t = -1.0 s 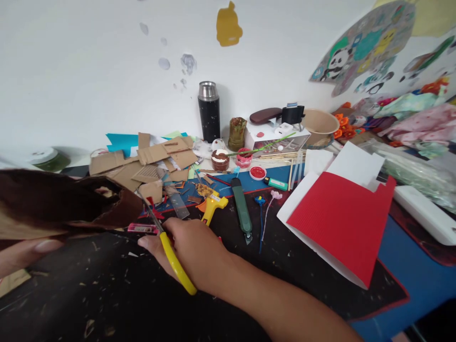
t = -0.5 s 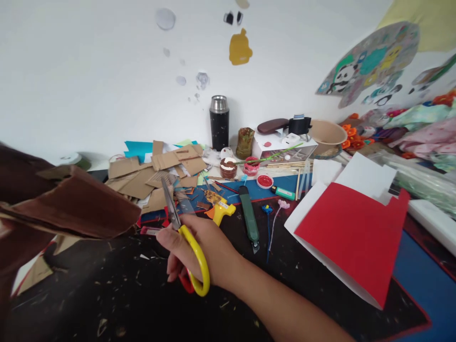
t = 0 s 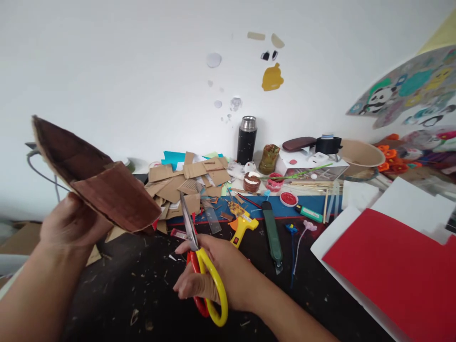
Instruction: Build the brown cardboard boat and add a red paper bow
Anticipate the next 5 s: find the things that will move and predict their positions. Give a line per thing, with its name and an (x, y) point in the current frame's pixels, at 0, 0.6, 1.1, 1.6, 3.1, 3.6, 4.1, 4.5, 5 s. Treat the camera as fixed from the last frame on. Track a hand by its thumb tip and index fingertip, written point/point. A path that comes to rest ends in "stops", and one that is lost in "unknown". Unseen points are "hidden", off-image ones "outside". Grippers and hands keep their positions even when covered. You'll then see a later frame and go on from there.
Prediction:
brown cardboard boat: (96, 181) (109, 176) (125, 185) hidden hidden (140, 195) (131, 190) (121, 185) (110, 186)
scissors with red and yellow handles: (199, 258) (196, 270) (205, 256) (202, 257) (203, 256) (203, 257) (202, 256) (208, 252) (194, 269)
left hand: (81, 187)/(114, 171) (85, 181)/(126, 165) (111, 195)/(137, 177) unknown
right hand: (162, 314)/(176, 254) (170, 276)/(173, 268) (181, 246)/(190, 262) (175, 255)/(187, 264) (172, 254)/(187, 266) (177, 251)/(195, 266) (178, 254)/(196, 267) (180, 247)/(193, 260) (155, 311)/(175, 271)

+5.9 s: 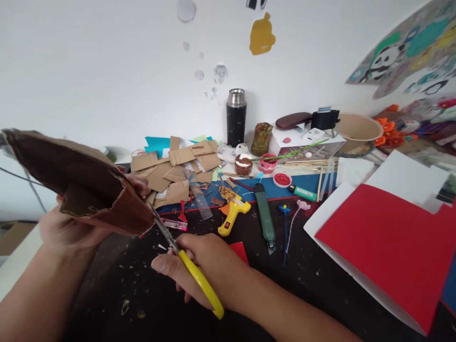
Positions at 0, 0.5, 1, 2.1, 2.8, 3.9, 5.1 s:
brown cardboard boat: (82, 182) (91, 186) (101, 189) (110, 191) (114, 190) (111, 187) (83, 157)
scissors with red and yellow handles: (182, 256) (183, 256) (183, 256) (184, 255) (184, 258) (183, 259) (188, 242)
left hand: (76, 197)/(119, 175) (77, 198)/(125, 179) (84, 199)/(121, 181) (82, 199)/(129, 182) (97, 198)/(133, 183) (89, 194)/(127, 179) (82, 170)/(87, 151)
right hand: (141, 270)/(168, 273) (147, 264)/(169, 276) (151, 266)/(176, 276) (154, 263)/(183, 276) (161, 259)/(180, 273) (169, 261)/(179, 273) (149, 254)/(168, 242)

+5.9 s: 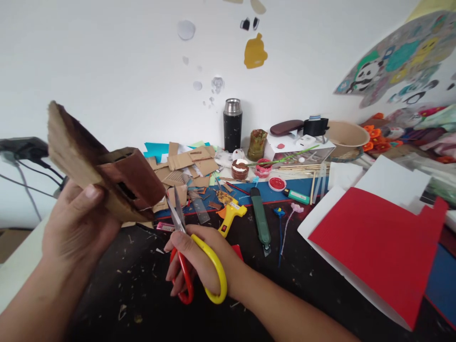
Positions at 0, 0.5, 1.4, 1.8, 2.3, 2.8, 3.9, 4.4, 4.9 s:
brown cardboard boat: (105, 169) (112, 171) (108, 247) (104, 259) (55, 292) stops
scissors with red and yellow handles: (188, 243) (188, 245) (191, 244) (192, 241) (191, 241) (192, 241) (171, 273) (174, 265) (181, 254)
left hand: (106, 185)/(116, 170) (102, 180)/(115, 170) (117, 217)/(127, 214) (123, 227)/(126, 224) (113, 289)/(144, 273) (121, 280)/(144, 278) (139, 218)/(145, 233) (124, 234)/(125, 241) (118, 273)/(141, 219)
right hand: (168, 229)/(165, 250) (165, 230)/(167, 254) (171, 228)/(174, 249) (170, 228)/(178, 246) (169, 230)/(178, 246) (169, 232)/(177, 247) (136, 285)/(149, 282) (148, 267)/(152, 272) (158, 245)/(162, 259)

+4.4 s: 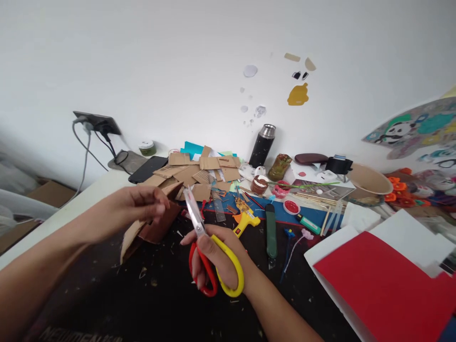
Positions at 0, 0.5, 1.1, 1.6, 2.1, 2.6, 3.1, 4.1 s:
brown cardboard boat: (152, 226) (152, 226) (157, 219) (192, 217) (203, 221) (200, 225) (201, 224) (183, 203)
scissors with red and yellow handles: (205, 241) (209, 236) (213, 232) (222, 226) (224, 226) (220, 229) (218, 231) (215, 236)
left hand: (172, 207)/(167, 213) (144, 240)/(177, 201) (158, 221)/(165, 176) (192, 215)/(189, 181) (198, 218)/(196, 186) (202, 220)/(202, 190) (200, 219)/(198, 188) (185, 222)/(179, 189)
right hand: (197, 232)/(182, 244) (202, 221)/(189, 237) (207, 215)/(194, 230) (210, 212)/(207, 223) (209, 212)/(208, 221) (203, 217)/(204, 227) (199, 223)/(202, 226) (196, 227)/(197, 232)

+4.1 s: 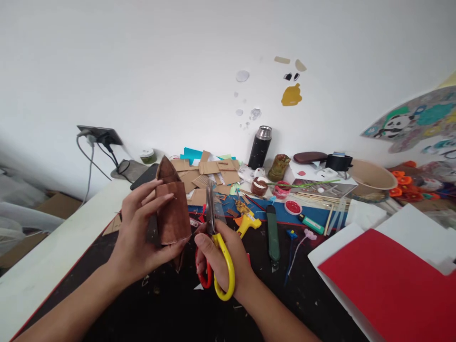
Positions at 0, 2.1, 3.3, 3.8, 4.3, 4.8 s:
brown cardboard boat: (172, 209) (192, 208) (135, 175) (140, 183) (142, 195) (151, 199)
left hand: (183, 227)/(175, 195) (172, 240)/(152, 173) (172, 186)/(155, 184) (179, 191)/(167, 192) (180, 202)/(176, 207) (186, 207)/(183, 212)
right hand: (194, 232)/(197, 237) (202, 235)/(188, 241) (226, 216)/(193, 218) (210, 220)/(193, 225) (198, 225)/(195, 236) (190, 233)/(195, 242)

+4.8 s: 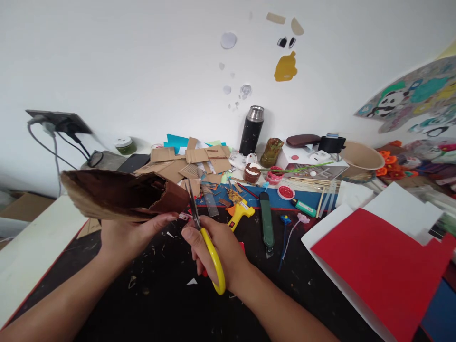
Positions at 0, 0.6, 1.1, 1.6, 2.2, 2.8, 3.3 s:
brown cardboard boat: (125, 196) (132, 199) (141, 205) (146, 197) (137, 179) (128, 174) hidden
left hand: (170, 202)/(168, 207) (174, 206)/(168, 209) (177, 213)/(162, 202) (177, 208)/(161, 211) (172, 197)/(156, 203) (162, 198)/(150, 184) unknown
right hand: (177, 230)/(184, 238) (177, 230)/(187, 241) (175, 231)/(183, 237) (173, 233)/(185, 237) (175, 233)/(186, 240) (176, 231)/(188, 240) (174, 242)/(182, 236)

